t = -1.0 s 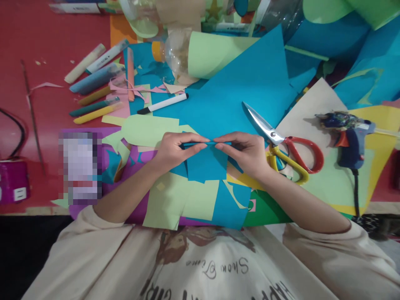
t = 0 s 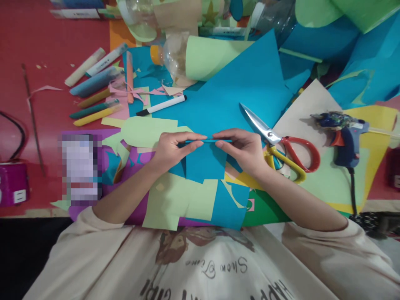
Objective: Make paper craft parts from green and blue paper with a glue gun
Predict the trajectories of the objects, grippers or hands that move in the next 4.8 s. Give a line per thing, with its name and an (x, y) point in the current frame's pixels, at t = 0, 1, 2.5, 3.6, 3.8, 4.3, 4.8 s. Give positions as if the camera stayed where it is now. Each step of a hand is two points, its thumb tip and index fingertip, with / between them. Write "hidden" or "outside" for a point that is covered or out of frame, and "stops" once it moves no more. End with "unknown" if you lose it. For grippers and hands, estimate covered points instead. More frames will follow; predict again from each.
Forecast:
right hand: (213, 143)/(209, 139) (214, 141)/(211, 141) (214, 142)/(214, 138) (211, 144)/(208, 144) (210, 146)/(206, 146) (211, 144)/(208, 147) (215, 141)/(212, 142)

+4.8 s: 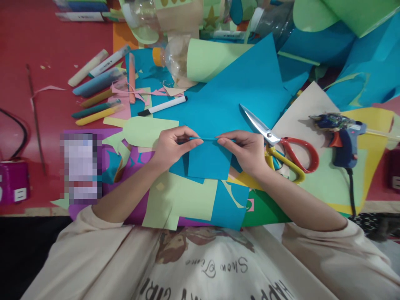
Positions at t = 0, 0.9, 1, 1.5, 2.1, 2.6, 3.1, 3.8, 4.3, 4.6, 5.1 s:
left hand: (206, 142)/(200, 142) (205, 142)/(205, 143) (205, 141)/(205, 142) (204, 141)/(205, 144) (207, 147)/(208, 147) (205, 142)/(206, 140) (204, 139)/(206, 135) (203, 142)/(207, 137) (201, 142)/(204, 141) (204, 145)/(208, 143) (206, 145)/(208, 144)

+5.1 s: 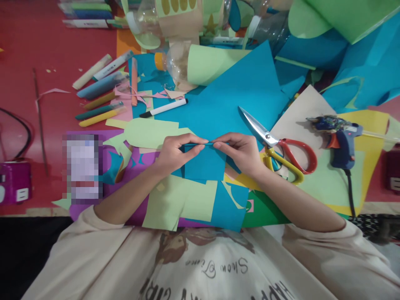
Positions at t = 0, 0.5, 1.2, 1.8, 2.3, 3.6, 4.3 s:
small blue paper piece, rolled into a tube: (205, 158) (206, 157) (205, 153) (207, 154) (206, 153) (215, 150) (218, 141)
right hand: (212, 144)/(209, 147) (211, 146)/(210, 145) (211, 145)/(210, 139) (212, 143)/(209, 141) (212, 145)/(210, 142) (213, 142)/(213, 142) (213, 144)/(231, 153)

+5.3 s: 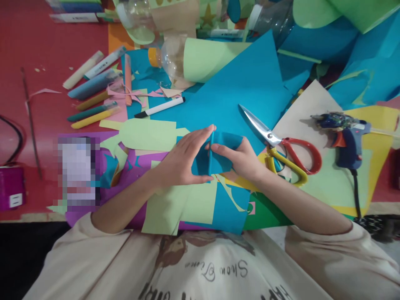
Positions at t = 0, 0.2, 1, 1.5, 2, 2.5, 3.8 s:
left hand: (215, 183)/(216, 128) (214, 183)/(216, 132) (212, 171)/(213, 129) (211, 169)/(218, 133) (215, 178)/(212, 132) (215, 182)/(212, 126) (215, 186)/(209, 130)
right hand: (208, 145)/(209, 148) (207, 146)/(208, 149) (213, 141)/(226, 153) (202, 148)/(226, 158) (202, 150)/(224, 158) (206, 148)/(207, 156) (204, 155)/(205, 159)

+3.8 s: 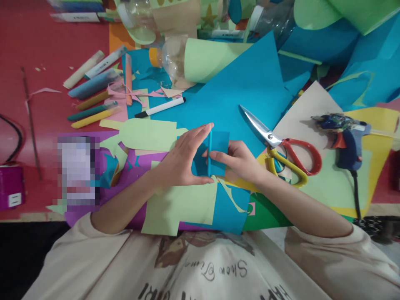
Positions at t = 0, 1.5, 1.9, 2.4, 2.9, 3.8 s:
left hand: (215, 186)/(210, 130) (214, 186)/(205, 127) (215, 184)/(205, 125) (214, 180)/(206, 126) (215, 178)/(214, 135) (215, 183)/(219, 129)
right hand: (204, 155)/(205, 160) (205, 155)/(217, 163) (205, 155)/(202, 160) (209, 145)/(226, 161) (201, 158)/(224, 162) (209, 147)/(224, 166)

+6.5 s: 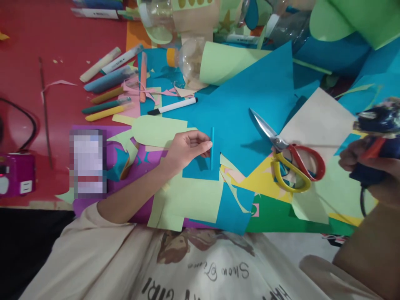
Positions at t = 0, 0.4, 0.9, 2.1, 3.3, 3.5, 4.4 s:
small blue paper piece, rolled into a tube: (212, 148) (213, 147) (217, 144) (217, 144) (217, 142) (217, 140) (213, 137)
dark blue hot glue gun: (384, 129) (308, 117) (287, 127) (278, 132) (274, 135) (274, 137) (270, 141)
left hand: (220, 147)/(209, 146) (220, 143)/(208, 142) (224, 140)/(211, 141) (221, 144)/(213, 145) (222, 143)/(210, 143) (221, 141)/(209, 141) (215, 135)/(206, 138)
right hand: (343, 146)/(352, 148) (282, 142)/(286, 138) (273, 136)/(263, 141) (250, 143)/(255, 150) (246, 146)/(259, 155) (245, 147)/(256, 153) (244, 152)/(248, 151)

